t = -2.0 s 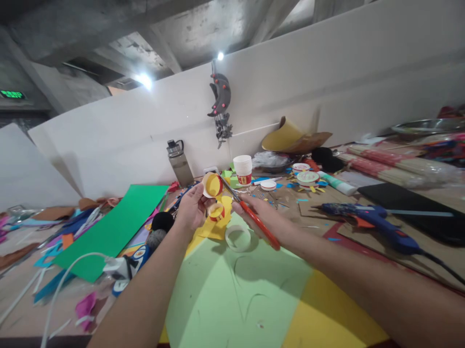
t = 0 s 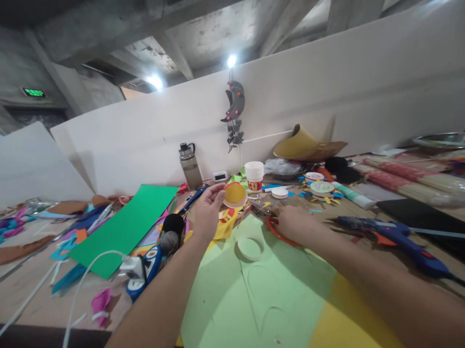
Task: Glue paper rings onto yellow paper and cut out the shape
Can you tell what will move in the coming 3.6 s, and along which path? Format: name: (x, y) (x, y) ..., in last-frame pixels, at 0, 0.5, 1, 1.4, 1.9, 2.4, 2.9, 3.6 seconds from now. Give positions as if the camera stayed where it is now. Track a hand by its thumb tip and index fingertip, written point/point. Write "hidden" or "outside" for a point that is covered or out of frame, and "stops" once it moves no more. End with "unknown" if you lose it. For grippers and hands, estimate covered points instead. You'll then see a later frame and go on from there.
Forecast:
white paper ring with yellow paper circle: (235, 194) (242, 201) (247, 202) (244, 199) (246, 200) (247, 200) (244, 208) (246, 211)
red-handled scissors: (271, 219) (275, 229) stops
left hand: (226, 190)/(225, 185) (233, 192)/(233, 193) (239, 195)/(247, 194) (238, 194)/(243, 193) (239, 196)/(243, 193) (241, 197)/(242, 192) (247, 203)/(243, 198) (251, 205)/(249, 201)
right hand: (274, 221)/(273, 217) (256, 203)/(251, 187) (253, 210)/(245, 189) (253, 206)/(249, 192) (255, 206)/(251, 192) (255, 204)/(253, 186) (252, 209)/(244, 194) (253, 204)/(248, 206)

